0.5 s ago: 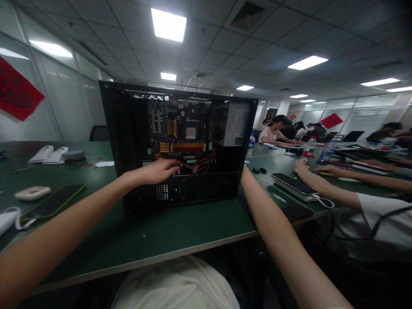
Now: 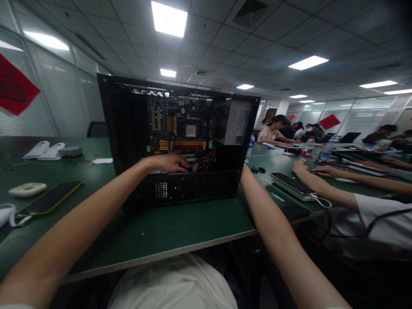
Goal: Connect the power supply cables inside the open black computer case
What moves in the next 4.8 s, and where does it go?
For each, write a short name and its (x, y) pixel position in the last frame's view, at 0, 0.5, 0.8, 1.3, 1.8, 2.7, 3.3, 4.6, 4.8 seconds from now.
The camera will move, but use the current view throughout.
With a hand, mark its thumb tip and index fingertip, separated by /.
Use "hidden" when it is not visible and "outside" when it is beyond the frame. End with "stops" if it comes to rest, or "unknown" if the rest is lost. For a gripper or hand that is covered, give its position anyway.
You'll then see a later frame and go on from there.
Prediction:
multicolored power cable bundle with black connector: (195, 163) (190, 155) (190, 150) (199, 162) (200, 163) (200, 157) (196, 158) (190, 153) (192, 160)
left hand: (187, 173)/(189, 174) (191, 148)/(193, 149) (193, 131)/(194, 135) (189, 154)/(192, 153) (189, 166)/(195, 164) (193, 154)/(204, 132) (187, 154)/(199, 138) (180, 150)/(188, 136) (182, 152)/(189, 137)

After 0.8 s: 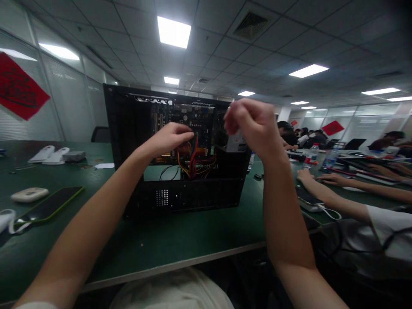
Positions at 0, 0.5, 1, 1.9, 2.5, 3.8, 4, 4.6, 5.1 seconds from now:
multicolored power cable bundle with black connector: (192, 156) (201, 170) (203, 171) (202, 165) (198, 165) (193, 160) (195, 166) (194, 164) (187, 167)
left hand: (196, 138)/(196, 142) (191, 162)/(195, 161) (192, 173)/(198, 171) (196, 161)/(207, 139) (190, 161)/(202, 144) (183, 156)/(191, 142) (184, 159)/(192, 144) (186, 156)/(190, 148) (182, 162)/(183, 164)
right hand: (233, 103)/(227, 123) (199, 167)/(184, 151) (206, 166)/(189, 153) (203, 159)/(185, 138) (195, 157)/(181, 142) (194, 142)/(181, 136) (194, 157)/(183, 153) (191, 154)/(185, 154) (193, 167)/(190, 163)

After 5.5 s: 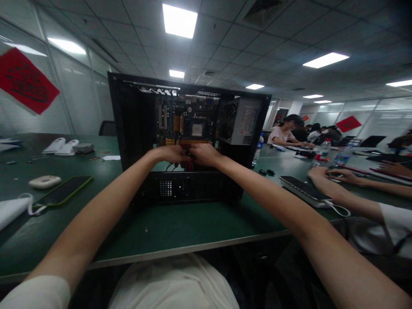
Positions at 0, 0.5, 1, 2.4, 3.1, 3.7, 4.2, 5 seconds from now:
left hand: (190, 163)/(182, 168) (187, 164)/(184, 168) (187, 164)/(183, 168) (187, 162)/(183, 167) (187, 162)/(183, 166) (191, 158)/(184, 162) (191, 157)/(186, 158) (191, 156)/(186, 158)
right hand: (193, 161)/(191, 157) (193, 160)/(192, 156) (193, 160)/(192, 156) (194, 159)/(193, 157) (195, 159)/(193, 157) (194, 158)/(192, 155) (203, 156)/(199, 156) (203, 156)/(200, 159)

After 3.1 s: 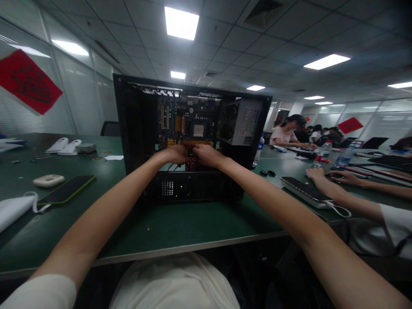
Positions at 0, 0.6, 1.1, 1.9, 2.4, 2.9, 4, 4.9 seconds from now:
left hand: (188, 162)/(184, 166) (192, 158)/(185, 162) (192, 157)/(187, 158) stops
right hand: (196, 159)/(194, 157) (195, 158)/(193, 155) (204, 156)/(200, 156) stops

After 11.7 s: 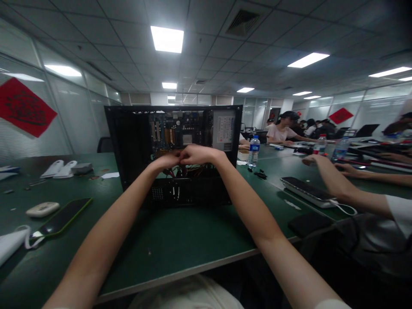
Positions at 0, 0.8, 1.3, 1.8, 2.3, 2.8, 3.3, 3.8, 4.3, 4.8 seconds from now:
multicolored power cable bundle with black connector: (187, 167) (166, 162) (172, 157) (172, 155) (175, 155) (182, 158) (183, 162) (180, 161) (181, 159) (182, 163)
left hand: (183, 162)/(186, 164) (170, 155)/(171, 160) (158, 154)/(163, 151) (165, 150)/(167, 140) (168, 149)/(170, 138) (175, 151)/(177, 137) (179, 161)/(179, 144) (172, 158)/(171, 147) (174, 153)/(175, 148) (182, 163)/(184, 164)
right hand: (183, 164)/(182, 166) (159, 172)/(166, 175) (165, 145)/(166, 157) (164, 153)/(168, 154) (165, 150)/(170, 153) (173, 150)/(178, 153) (171, 153)/(178, 160) (173, 154)/(165, 152) (179, 151)/(175, 151) (188, 163)/(186, 161)

